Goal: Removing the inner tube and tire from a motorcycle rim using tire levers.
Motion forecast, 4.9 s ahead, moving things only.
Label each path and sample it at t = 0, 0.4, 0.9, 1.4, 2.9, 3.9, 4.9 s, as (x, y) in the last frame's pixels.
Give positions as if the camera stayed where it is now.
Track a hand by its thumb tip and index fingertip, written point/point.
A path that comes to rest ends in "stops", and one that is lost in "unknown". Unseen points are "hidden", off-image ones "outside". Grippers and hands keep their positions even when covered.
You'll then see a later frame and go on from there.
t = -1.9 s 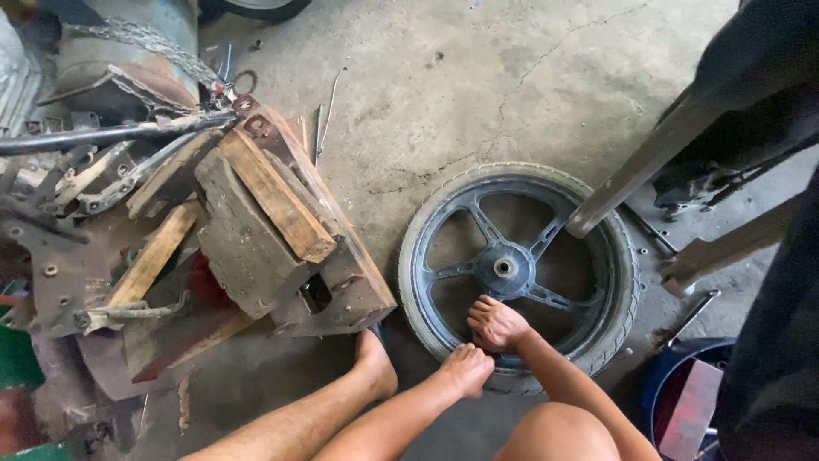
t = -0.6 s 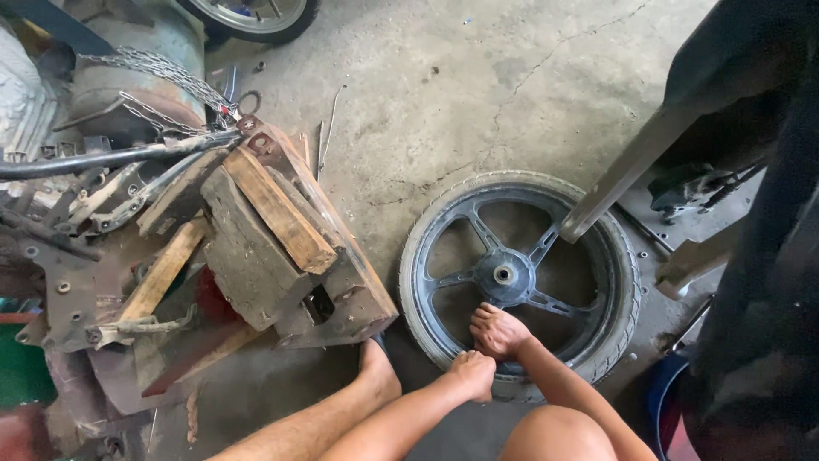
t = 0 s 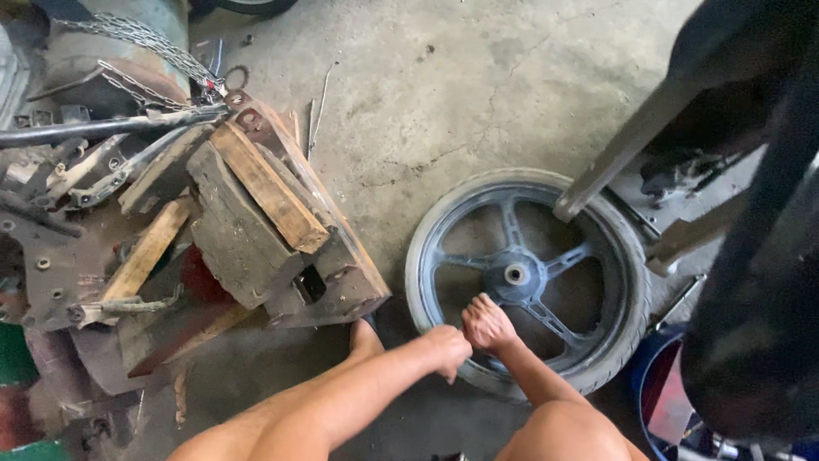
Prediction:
blue-grey five-spoke motorcycle rim: (517, 275) (529, 274) (526, 270) (531, 276) (519, 273) (507, 288) (497, 291)
worn dusty motorcycle tire: (527, 282) (538, 283) (536, 274) (540, 279) (530, 274) (510, 293) (498, 299)
dark grey rubber inner tube: hidden hidden hidden hidden (429, 253) (497, 227) (506, 301)
left hand: (450, 380)/(453, 358) (469, 348)/(454, 333) (462, 328)/(452, 326) (450, 319)/(445, 305) (451, 295)/(449, 295) (508, 224)/(499, 220) (532, 318)/(535, 309)
right hand: (463, 327)/(470, 324) (465, 313)/(474, 311) (458, 305)/(467, 304) (457, 291)/(465, 294) (454, 282)/(457, 277) (470, 311)/(478, 275) (470, 311)/(469, 283)

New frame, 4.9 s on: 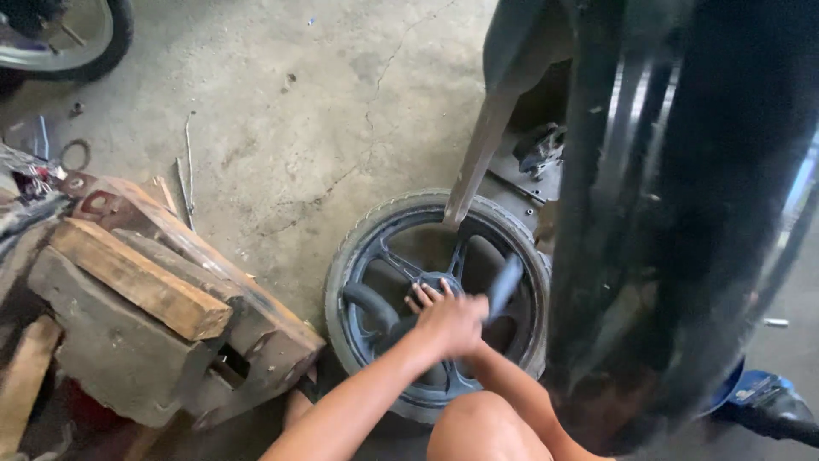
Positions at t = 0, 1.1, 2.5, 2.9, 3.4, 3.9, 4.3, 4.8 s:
blue-grey five-spoke motorcycle rim: (436, 300) (428, 286) (436, 300) (453, 295) (455, 264) (457, 258) (448, 259) (441, 269)
worn dusty motorcycle tire: (439, 307) (431, 283) (441, 296) (457, 295) (457, 263) (457, 254) (450, 258) (445, 268)
dark grey rubber inner tube: (442, 314) (433, 240) (440, 268) (449, 265) (468, 254) (424, 259) (474, 263) (488, 274)
left hand: (470, 322)/(470, 312) (455, 332)/(454, 325) (383, 413)/(395, 380) (434, 420)/(427, 392) (464, 322)/(463, 322) (477, 318)/(473, 315) (474, 321)/(469, 320) (479, 393)/(464, 351)
right hand: (417, 328)/(408, 301) (491, 282)/(511, 273) (463, 378)/(448, 350) (481, 378)/(487, 355) (505, 300)/(523, 292) (438, 345)/(440, 337) (527, 280)/(526, 261) (478, 387)/(470, 357)

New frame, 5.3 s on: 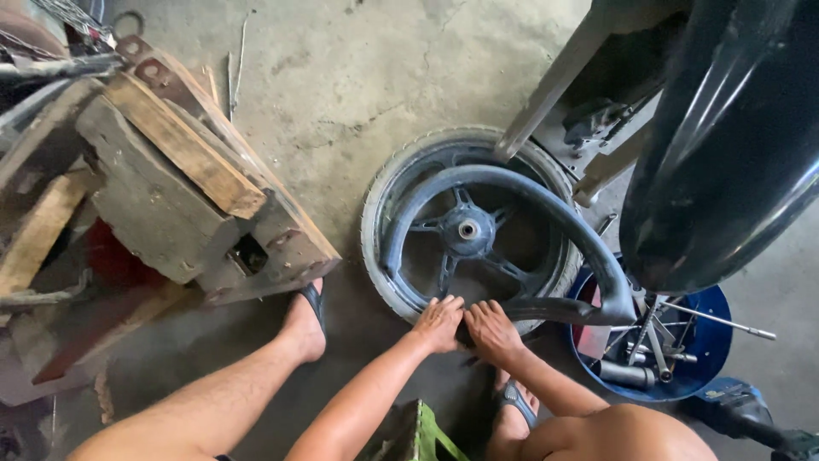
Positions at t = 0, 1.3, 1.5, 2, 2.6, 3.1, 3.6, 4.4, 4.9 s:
blue-grey five-spoke motorcycle rim: (468, 230) (479, 245) (472, 244) (471, 240) (478, 241) (486, 242) (493, 256) (506, 418) (506, 418)
worn dusty motorcycle tire: (472, 234) (481, 250) (474, 247) (474, 246) (479, 248) (487, 252) (496, 266) (509, 370) (509, 370)
dark grey rubber inner tube: (505, 243) (493, 254) (487, 254) (492, 252) (497, 254) (491, 247) (513, 244) (488, 255) (389, 52)
left hand: (464, 346)/(460, 318) (439, 351)/(440, 334) (443, 345)/(441, 329) (440, 353)/(441, 330) (437, 353)/(434, 332) (434, 349)/(436, 331) (434, 348)/(446, 335) (524, 376)/(535, 307) (371, 283)/(375, 238)
right hand: (471, 342)/(470, 319) (461, 364)/(463, 340) (458, 359)/(461, 335) (461, 360)/(465, 332) (459, 363)/(461, 326) (457, 355)/(456, 329) (476, 261)/(485, 256) (509, 314)/(487, 271) outside

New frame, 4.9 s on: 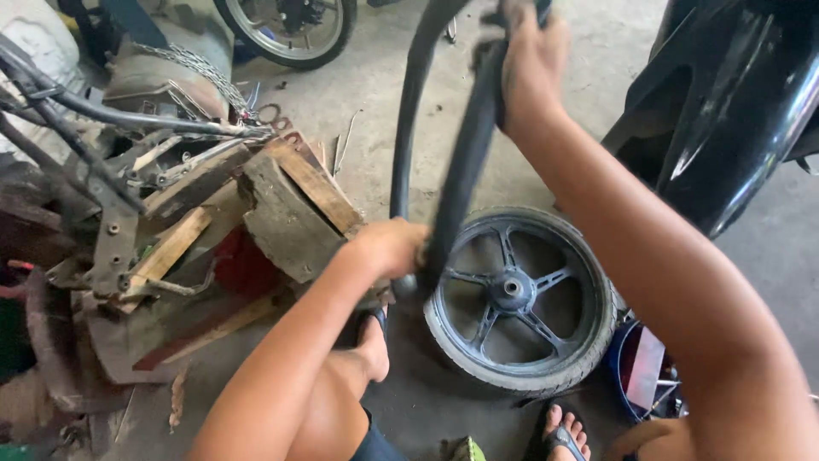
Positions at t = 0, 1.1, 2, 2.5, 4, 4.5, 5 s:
blue-grey five-spoke motorcycle rim: (512, 289) (505, 291) (511, 307) (513, 306) (537, 321) (551, 325) (551, 322)
worn dusty motorcycle tire: (518, 298) (510, 301) (518, 278) (521, 270) (538, 277) (548, 282) (548, 279)
dark grey rubber inner tube: (450, 141) (466, 154) stops
left hand: (418, 280)/(424, 253) (413, 221)/(412, 192) (502, 287)/(531, 246) (508, 272)/(513, 241) (553, 275)/(532, 250) (565, 244)/(526, 251) (561, 247)/(537, 243)
right hand: (511, 7)/(503, 15) (470, 388)/(480, 363) (539, 323)/(558, 257) (558, 296)/(563, 239) (514, 291)/(518, 283) (537, 290)/(548, 283) (539, 292)/(545, 284)

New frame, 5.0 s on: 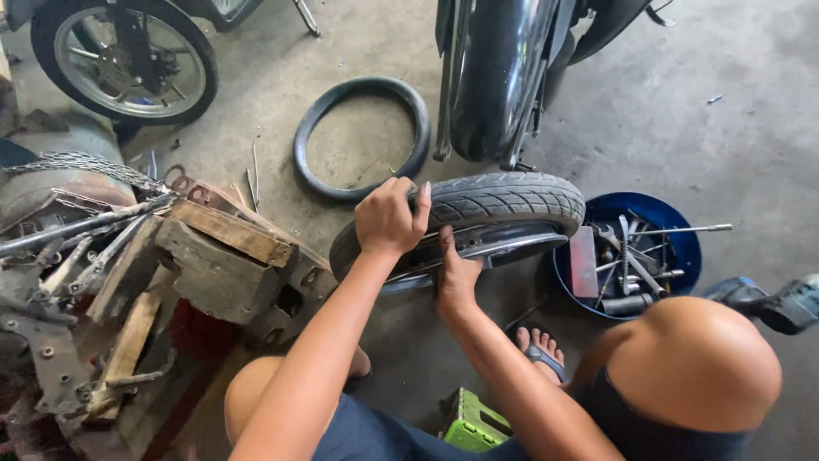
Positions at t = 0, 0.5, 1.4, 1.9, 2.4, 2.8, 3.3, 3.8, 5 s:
blue-grey five-spoke motorcycle rim: (471, 252) (470, 260) (478, 251) (453, 260) (473, 260) (482, 257) (483, 249) (478, 257) (473, 303)
worn dusty motorcycle tire: (458, 215) (457, 218) (465, 210) (442, 215) (458, 227) (460, 223) (464, 211) (455, 218) (383, 307)
left hand: (428, 185)/(414, 191) (407, 211)/(397, 234) (411, 243)/(387, 214) (449, 217)/(405, 186) (479, 193)/(430, 197) (469, 185)/(427, 199) (457, 178)/(424, 192) (454, 177)/(422, 187) (375, 267)/(375, 286)
right hand: (447, 231)/(457, 221) (483, 221)/(478, 216) (494, 212)/(489, 209) (503, 202)/(483, 209) (458, 235)/(439, 242) (455, 233)/(441, 235) (449, 228)/(438, 235) (453, 228)/(445, 232) (495, 235)/(483, 239)

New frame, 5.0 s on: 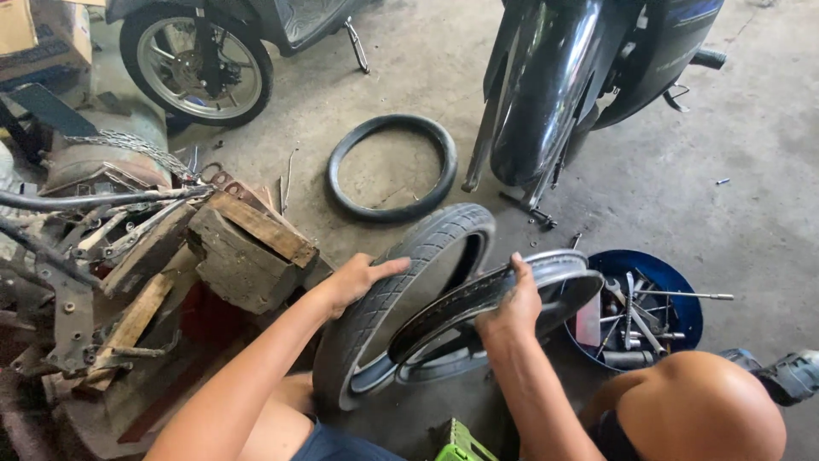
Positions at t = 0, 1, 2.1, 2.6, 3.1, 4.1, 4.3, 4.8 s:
blue-grey five-spoke motorcycle rim: (486, 318) (485, 311) (455, 304) (278, 371) outside outside outside hidden
worn dusty motorcycle tire: (403, 305) (384, 94) (238, 347) stops
left hand: (406, 264)/(399, 285) (412, 139)/(383, 108) (422, 366)/(393, 312) (276, 383)/(245, 364) outside outside outside unknown
right hand: (517, 258)/(504, 261) (508, 253)/(499, 260) (474, 236)/(461, 253) unknown

